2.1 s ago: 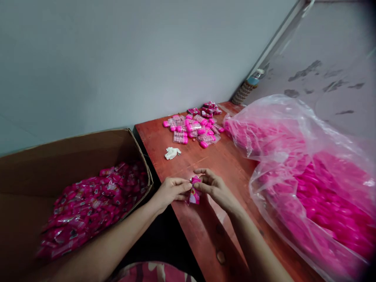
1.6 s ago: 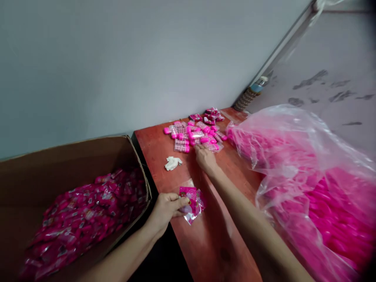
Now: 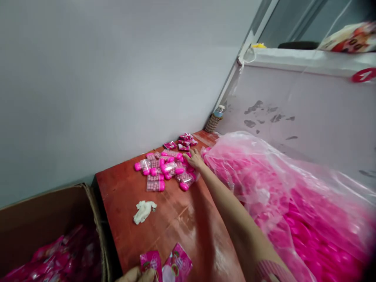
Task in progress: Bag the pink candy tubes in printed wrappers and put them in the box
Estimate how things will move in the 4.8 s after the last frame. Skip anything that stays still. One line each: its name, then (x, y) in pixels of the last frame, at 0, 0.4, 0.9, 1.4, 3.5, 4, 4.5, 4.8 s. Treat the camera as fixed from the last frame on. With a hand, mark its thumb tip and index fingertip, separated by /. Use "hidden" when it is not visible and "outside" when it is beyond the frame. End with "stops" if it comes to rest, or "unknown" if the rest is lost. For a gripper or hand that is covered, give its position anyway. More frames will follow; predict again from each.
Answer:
pink printed wrapper: hidden hidden outside outside outside outside outside (160, 280)
pink-capped candy tube: hidden hidden (206, 208) (206, 208) (206, 208) (206, 208) (217, 229) (217, 228)
right hand: (185, 154)/(189, 150) (185, 176)/(188, 171) outside/(182, 256) (201, 276)/(198, 265) unknown

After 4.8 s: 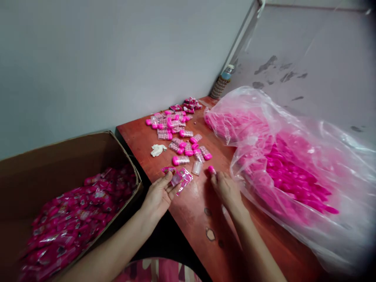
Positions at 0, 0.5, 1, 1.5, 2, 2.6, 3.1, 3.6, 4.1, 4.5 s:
pink printed wrapper: (172, 175) (170, 174) (169, 173) (168, 170) (169, 169) (175, 172) (177, 177) (166, 183) hidden hidden
pink-capped candy tube: (213, 173) (187, 187) (188, 184) (186, 185) (183, 186) (185, 188) (181, 193) (173, 190) hidden hidden
left hand: (171, 174)/(171, 173) (172, 172)/(172, 174) (171, 172)/(171, 172) (172, 172)/(172, 173) (173, 173)/(173, 176) (182, 183)/(180, 191) (182, 187)/(182, 199) (173, 195)/(173, 202) (182, 185)/(183, 174) (180, 181)/(184, 175)
right hand: (213, 175)/(215, 181) (184, 192)/(181, 196) (185, 190)/(182, 192) (184, 189)/(180, 192) (182, 190)/(176, 194) (181, 192)/(179, 194) (185, 192)/(177, 200) (174, 195)/(178, 190) (197, 190)/(195, 192) (193, 183)/(195, 178)

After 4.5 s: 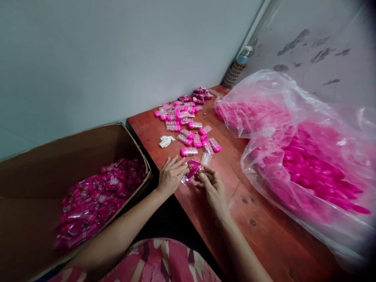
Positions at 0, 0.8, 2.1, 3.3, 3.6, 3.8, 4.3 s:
pink printed wrapper: (193, 168) (187, 164) (175, 169) (170, 158) (175, 157) (177, 158) (172, 160)
pink-capped candy tube: (215, 145) (215, 145) (215, 145) (224, 150) (217, 159) (200, 170) (208, 174)
empty clear tube: (206, 159) hidden (205, 158) (216, 167) stops
left hand: (188, 171)/(192, 166) (180, 169)/(183, 162) (175, 168)/(173, 173) (169, 159)/(168, 159) (174, 157)/(173, 158) (176, 158)/(175, 160) (170, 159)/(171, 159)
right hand: (201, 173)/(203, 169) (196, 162)/(200, 156) (210, 158)/(210, 158) (224, 155)/(227, 152) (215, 160)/(218, 165) (201, 173)/(199, 179) (210, 179)/(209, 172)

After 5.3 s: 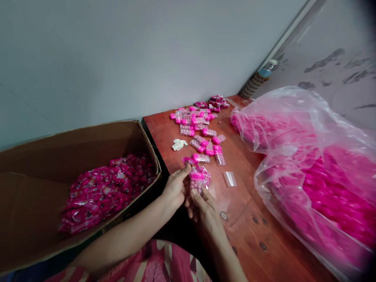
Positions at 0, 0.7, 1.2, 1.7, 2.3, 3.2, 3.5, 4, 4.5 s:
pink printed wrapper: (190, 164) (199, 167) (194, 173) hidden hidden hidden hidden hidden hidden
pink printed wrapper: hidden hidden hidden (204, 179) (210, 179) (180, 171) (182, 165) (190, 165) (193, 168)
pink-capped candy tube: (201, 158) (201, 158) (201, 158) (201, 158) (201, 158) (200, 155) (199, 179) (196, 183) (197, 187)
left hand: (191, 164)/(192, 172) (204, 176)/(203, 183) (200, 180)/(198, 189) (186, 178)/(186, 172) (207, 190)/(210, 182) (184, 168)/(182, 174) (182, 162)/(181, 164) (192, 165)/(191, 172) (201, 175)/(198, 184)
right hand: (193, 189)/(190, 193) (196, 188)/(195, 192) (200, 191)/(199, 186) (225, 186)/(223, 190) (216, 186)/(219, 180) (201, 159)/(200, 158) (199, 180)/(196, 186) (196, 186)/(191, 189) (197, 188)/(192, 192)

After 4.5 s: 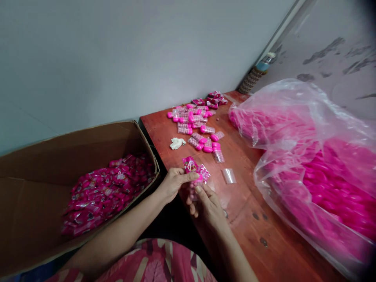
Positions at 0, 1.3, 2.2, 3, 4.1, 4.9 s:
pink printed wrapper: (190, 167) (177, 169) hidden hidden hidden hidden
pink printed wrapper: hidden (200, 172) (207, 173) (190, 171) (198, 165) (199, 171)
pink-capped candy tube: (195, 186) (181, 176) hidden hidden hidden hidden
pink-capped candy tube: (217, 153) (217, 153) (217, 153) (222, 155) (202, 183) (200, 185)
left hand: (198, 174)/(196, 182) (180, 175)/(184, 178) (204, 182)/(208, 175) (194, 168)/(190, 174) (204, 173)/(202, 180) (201, 178)/(201, 187)
right hand: (195, 186)/(191, 190) (195, 181)/(196, 179) (212, 178)/(216, 173) (221, 156)/(223, 158) (198, 187)/(196, 190) (201, 189)/(196, 189)

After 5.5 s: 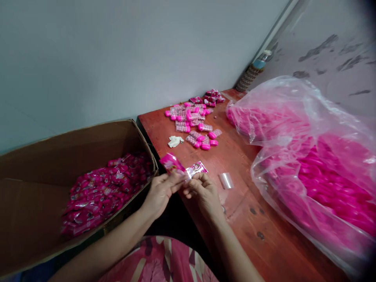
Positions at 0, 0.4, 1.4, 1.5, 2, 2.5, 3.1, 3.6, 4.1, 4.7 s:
pink printed wrapper: (197, 169) (197, 169) (204, 171) (206, 168) (199, 171) (188, 167) (171, 160) (175, 159) (181, 158) (183, 160)
pink-capped candy tube: (206, 143) (206, 143) (206, 143) (206, 143) (206, 143) (203, 144) (205, 145) (185, 175) stops
left hand: (174, 172)/(180, 174) (198, 175)/(201, 166) (198, 174)/(203, 168) (198, 175)/(201, 165) (198, 172)/(199, 176) (191, 167)/(188, 171) (172, 157)/(171, 159) (179, 158)/(179, 163) (187, 166)/(186, 172) (190, 168)/(188, 177)
right hand: (192, 178)/(196, 179) (215, 180)/(214, 184) (207, 172)/(210, 169) (206, 170)/(210, 166) (199, 167)/(199, 163) (210, 143)/(202, 139) (204, 152)/(206, 150) (181, 179)/(183, 182) (183, 179)/(185, 183) (185, 179)/(184, 183)

